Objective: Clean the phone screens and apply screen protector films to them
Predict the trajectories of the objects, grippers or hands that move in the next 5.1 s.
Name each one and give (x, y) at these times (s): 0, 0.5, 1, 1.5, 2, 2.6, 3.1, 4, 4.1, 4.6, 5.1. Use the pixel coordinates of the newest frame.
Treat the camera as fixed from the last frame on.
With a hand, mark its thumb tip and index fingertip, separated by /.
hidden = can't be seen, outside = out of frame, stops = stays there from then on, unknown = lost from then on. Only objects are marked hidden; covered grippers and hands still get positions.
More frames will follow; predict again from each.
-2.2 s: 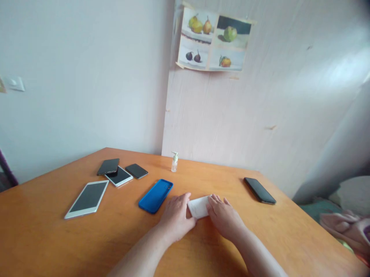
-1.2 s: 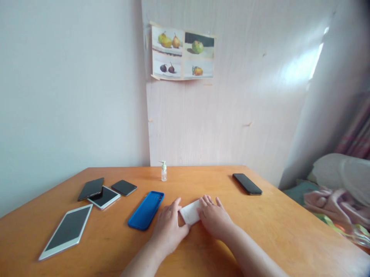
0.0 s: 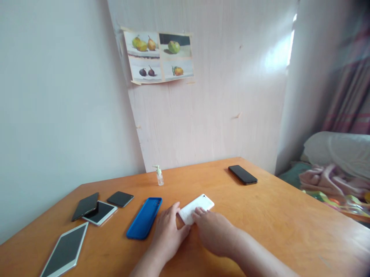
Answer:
right hand: (201, 230)/(193, 218) (205, 222)/(198, 216) (203, 216)/(199, 212) (192, 208)/(191, 206) (195, 206)/(195, 200) (186, 216)/(180, 213) (186, 220)/(180, 213) unknown

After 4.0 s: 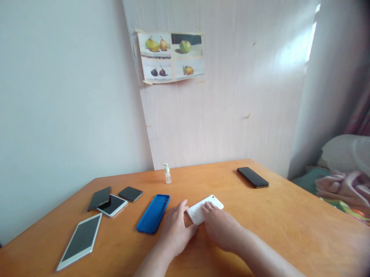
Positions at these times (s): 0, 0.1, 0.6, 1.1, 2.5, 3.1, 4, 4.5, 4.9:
left hand: (193, 225)/(188, 202) (193, 225)/(188, 202) (195, 225)/(188, 203) (195, 224)/(188, 202) (194, 223)/(188, 203) (193, 225)/(188, 202) (194, 227)/(188, 203) (193, 225)/(189, 203) (191, 226)/(193, 210)

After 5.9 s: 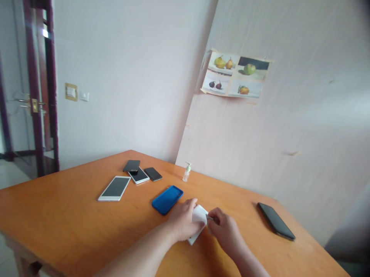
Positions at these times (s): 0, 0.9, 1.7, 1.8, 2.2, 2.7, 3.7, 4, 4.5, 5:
white smartphone: (197, 223) (201, 223) (211, 267) (209, 266) (206, 269) (207, 272) (203, 272) (204, 273) stops
small grey cleaning wipe: (209, 218) (218, 217) (238, 259) (242, 266) (228, 267) hidden hidden hidden hidden hidden
left hand: (202, 225)/(199, 203) (200, 235)/(201, 209) outside/(201, 236) outside/(192, 235) outside/(185, 235) outside/(188, 239) outside/(189, 243) outside/(187, 244) stops
right hand: (210, 222)/(207, 224) (216, 216)/(214, 218) (241, 248)/(236, 248) (245, 256)/(238, 253) (231, 275)/(226, 273) outside/(196, 270) outside/(202, 262) outside/(191, 265) outside/(178, 266) outside/(184, 257)

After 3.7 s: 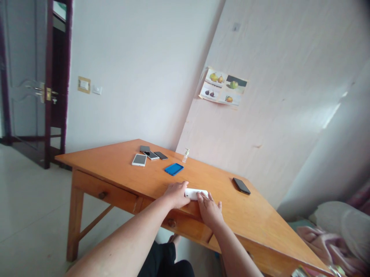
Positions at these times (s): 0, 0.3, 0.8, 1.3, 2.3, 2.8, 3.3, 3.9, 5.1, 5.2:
right hand: (199, 198)/(196, 194) (193, 198)/(190, 195) (188, 196)/(184, 194) (190, 195)/(187, 192) (200, 197)/(198, 194) (202, 204)/(201, 198) (202, 204)/(201, 198) (202, 198)/(200, 194) (195, 193)/(192, 191) (201, 191)/(200, 189)

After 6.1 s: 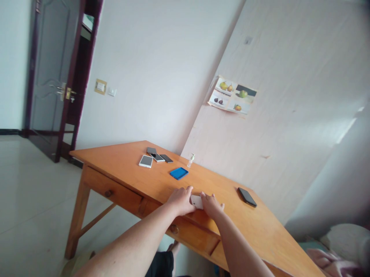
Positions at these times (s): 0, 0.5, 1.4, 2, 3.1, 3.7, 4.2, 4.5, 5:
right hand: (203, 195)/(200, 195) (203, 210)/(201, 204) (197, 211)/(195, 204) (205, 202)/(203, 200) (210, 199)/(207, 197) (196, 204)/(193, 200) (197, 206)/(195, 202) (209, 205)/(209, 202) (204, 203)/(202, 201)

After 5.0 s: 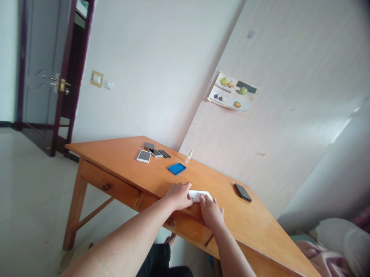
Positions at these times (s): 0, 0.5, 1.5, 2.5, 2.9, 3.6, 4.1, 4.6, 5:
white smartphone: (200, 196) (200, 196) (199, 196) (199, 196) (202, 192) (204, 182) stops
left hand: (193, 200)/(191, 188) (193, 200)/(191, 188) (193, 201)/(190, 188) (193, 201)/(191, 193) (197, 197)/(193, 193) (198, 185)/(196, 181) (198, 184)/(198, 179) stops
right hand: (201, 197)/(199, 195) (200, 196)/(199, 194) (199, 192)/(198, 191) (206, 196)/(206, 192) (208, 193)/(208, 190) (208, 183)/(207, 182) (208, 183)/(208, 182) (208, 182)/(208, 181) (202, 183)/(198, 180)

